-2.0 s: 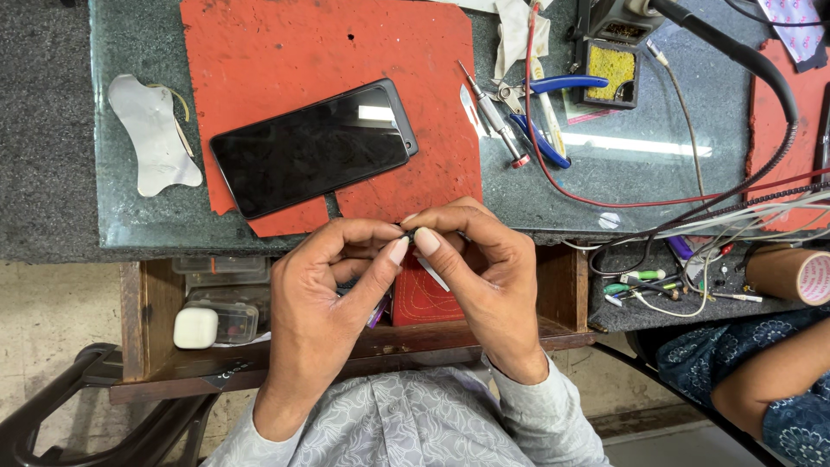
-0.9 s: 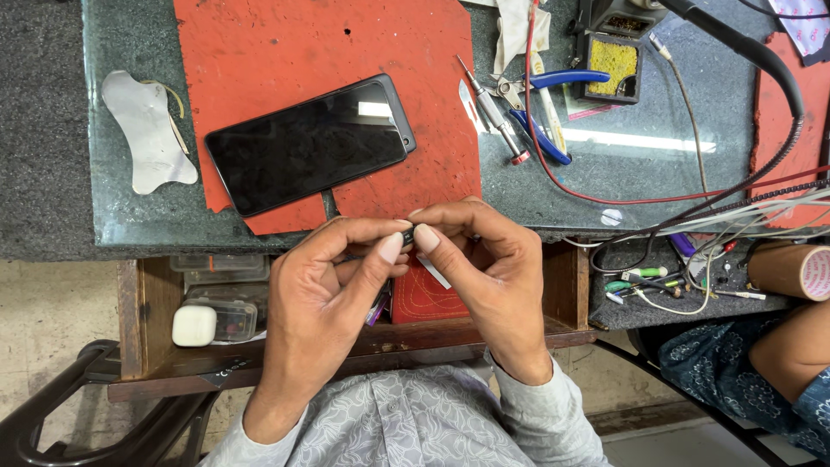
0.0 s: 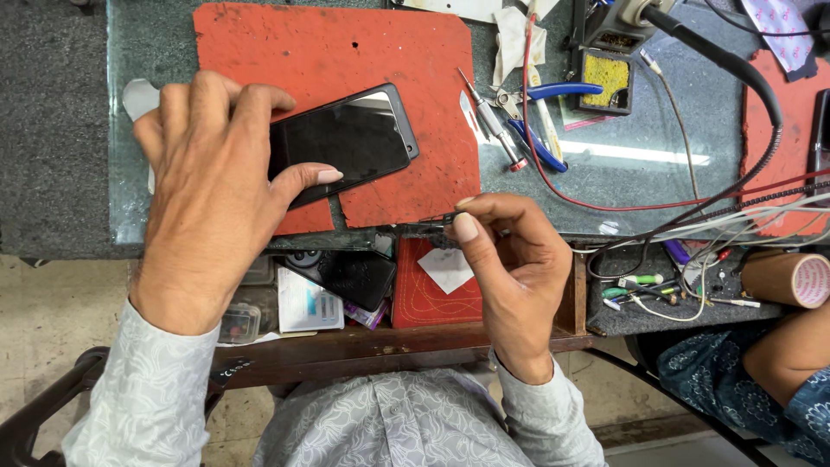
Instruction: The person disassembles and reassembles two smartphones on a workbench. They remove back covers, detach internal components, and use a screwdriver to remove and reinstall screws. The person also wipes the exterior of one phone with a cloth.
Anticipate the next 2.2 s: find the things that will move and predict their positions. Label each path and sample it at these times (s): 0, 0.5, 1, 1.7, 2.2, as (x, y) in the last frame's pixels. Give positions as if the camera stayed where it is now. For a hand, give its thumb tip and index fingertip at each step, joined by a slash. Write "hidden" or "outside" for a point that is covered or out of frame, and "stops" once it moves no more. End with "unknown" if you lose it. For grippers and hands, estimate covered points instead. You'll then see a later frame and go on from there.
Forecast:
black smartphone: (320, 149) (330, 163) (336, 194) (332, 193) (337, 184)
small black SIM tray: (438, 218) (457, 200) hidden hidden hidden
left hand: (338, 180)/(282, 109) (338, 188)/(296, 144) (328, 213)/(323, 187) (335, 212)/(324, 188) (332, 206)/(318, 179)
right hand: (462, 224)/(467, 209) (483, 205)/(490, 199) (454, 162)/(449, 157) (431, 161)/(416, 154) (426, 165)/(417, 149)

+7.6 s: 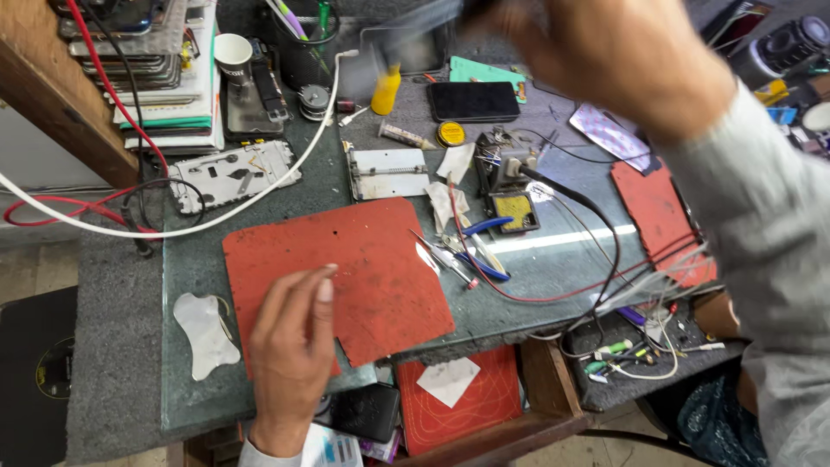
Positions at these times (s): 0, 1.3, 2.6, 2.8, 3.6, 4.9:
opened smartphone with orange ribbon cable: (421, 35) (355, 341) (350, 319) stops
gray phone back cover with dotted sticker: (409, 42) (395, 310) (335, 237) stops
precision screwdriver with red cap: (446, 261) (446, 261) (447, 249) (491, 250) (432, 281) (417, 299)
left hand: (325, 286)/(328, 269) (319, 334)/(366, 300) (375, 357)/(350, 276) (370, 356)/(355, 275) (376, 352)/(356, 285) (359, 308)/(345, 252)
right hand: (503, 27)/(499, 26) (424, 374)/(427, 315) (458, 261)/(462, 247) (476, 255)/(487, 255) (432, 285)/(434, 247) (410, 300)/(410, 280)

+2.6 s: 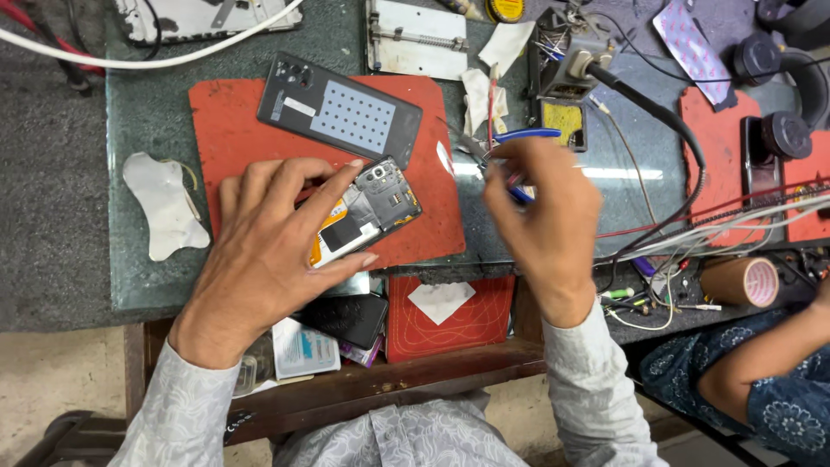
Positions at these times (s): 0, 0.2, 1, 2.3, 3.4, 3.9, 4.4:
precision screwdriver with red cap: (477, 154) (536, 165) (454, 190) (433, 209) (445, 195) (447, 209) (468, 201)
left hand: (372, 267)/(354, 165) (365, 264)/(361, 166) (373, 261)/(360, 178) (360, 207)/(351, 134) (418, 241)/(410, 208) (427, 240)/(420, 203) (425, 236)/(417, 211)
right hand: (490, 171)/(500, 153) (519, 167)/(534, 169) (454, 194)/(472, 146) (424, 208)/(434, 183) (456, 204)/(451, 163) (439, 215)/(442, 176) (460, 208)/(488, 163)

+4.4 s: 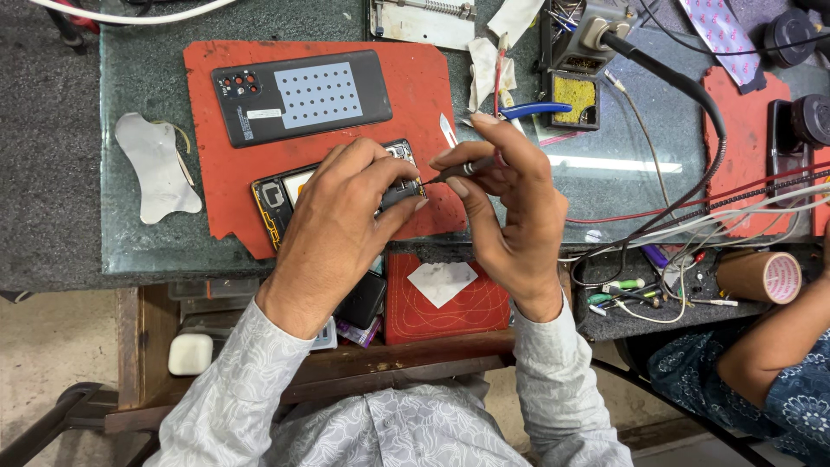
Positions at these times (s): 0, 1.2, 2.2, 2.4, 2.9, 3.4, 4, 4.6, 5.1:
precision screwdriver with red cap: (464, 169) (450, 196) (444, 190) (440, 201) (440, 191) (464, 186) (501, 189) (501, 186) (496, 184)
left hand: (419, 205)/(411, 178) (400, 200)/(402, 181) (400, 198)/(392, 190) (392, 194)/(380, 197) (397, 213)/(393, 197) (404, 210)/(399, 200) (406, 211)/(412, 201) (424, 208)/(410, 199) (436, 202)/(419, 198)
right hand: (454, 175)/(483, 122) (440, 199)/(463, 167) (462, 195)/(455, 156) (451, 196)/(442, 164) (449, 202)/(451, 148) (457, 188)/(491, 129) (484, 195)/(539, 157) (484, 190)/(543, 154) (480, 187)/(536, 150)

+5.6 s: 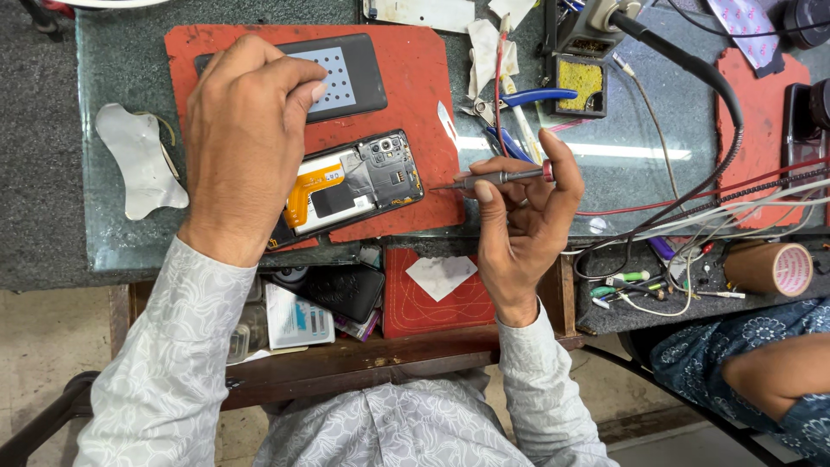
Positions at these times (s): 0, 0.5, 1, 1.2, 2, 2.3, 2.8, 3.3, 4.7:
precision screwdriver with red cap: (497, 178) (481, 190) (477, 190) (478, 191) (479, 191) (497, 192) (504, 195) (434, 201) (385, 203)
left hand: (315, 88)/(313, 81) (414, 219)/(414, 184) (417, 209)/(417, 183) (417, 207)/(416, 185) (415, 208)/(415, 186) (421, 199)/(411, 189) (295, 94)/(297, 84) (359, 211)/(358, 186) (383, 222)/(373, 174)
right hand: (486, 179)/(547, 144) (467, 195)/(525, 153) (464, 193)/(516, 148) (464, 192)/(516, 147) (464, 193)/(521, 146) (481, 193)/(549, 159) (487, 198)/(554, 163) (424, 209)/(460, 160) (393, 199)/(366, 157)

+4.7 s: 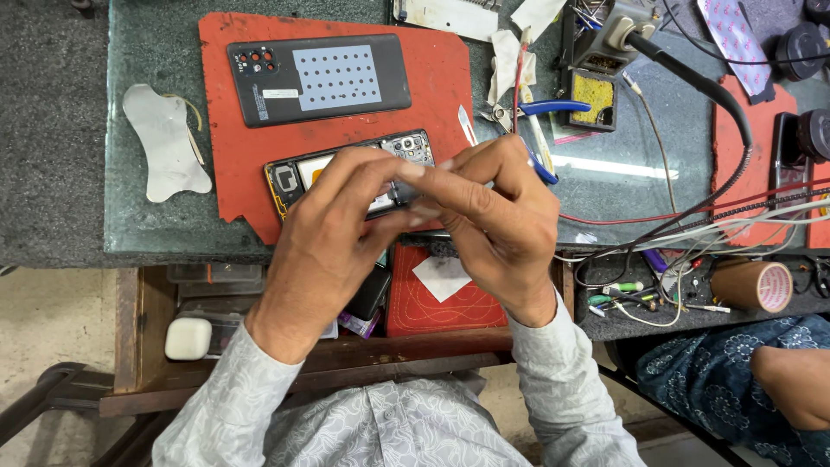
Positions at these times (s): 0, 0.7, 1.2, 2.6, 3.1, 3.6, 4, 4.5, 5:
precision screwdriver with red cap: (418, 198) (410, 200) (402, 198) (490, 146) (444, 132) (420, 129) (394, 130) (401, 130) (411, 127)
left hand: (408, 218)/(402, 170) (411, 211)/(400, 172) (395, 214)/(401, 173) (326, 101)/(333, 89) (318, 91)/(319, 72) (343, 124)/(341, 113) (377, 162)/(387, 132) (405, 155)/(400, 120) (392, 158)/(390, 135)
right hand: (422, 195)/(408, 152) (422, 210)/(407, 163) (395, 216)/(395, 165) (477, 147)/(521, 109) (433, 141)/(463, 85) (402, 142)/(422, 75) (414, 141)/(369, 76) (411, 127)/(398, 69) (416, 124)/(401, 53)

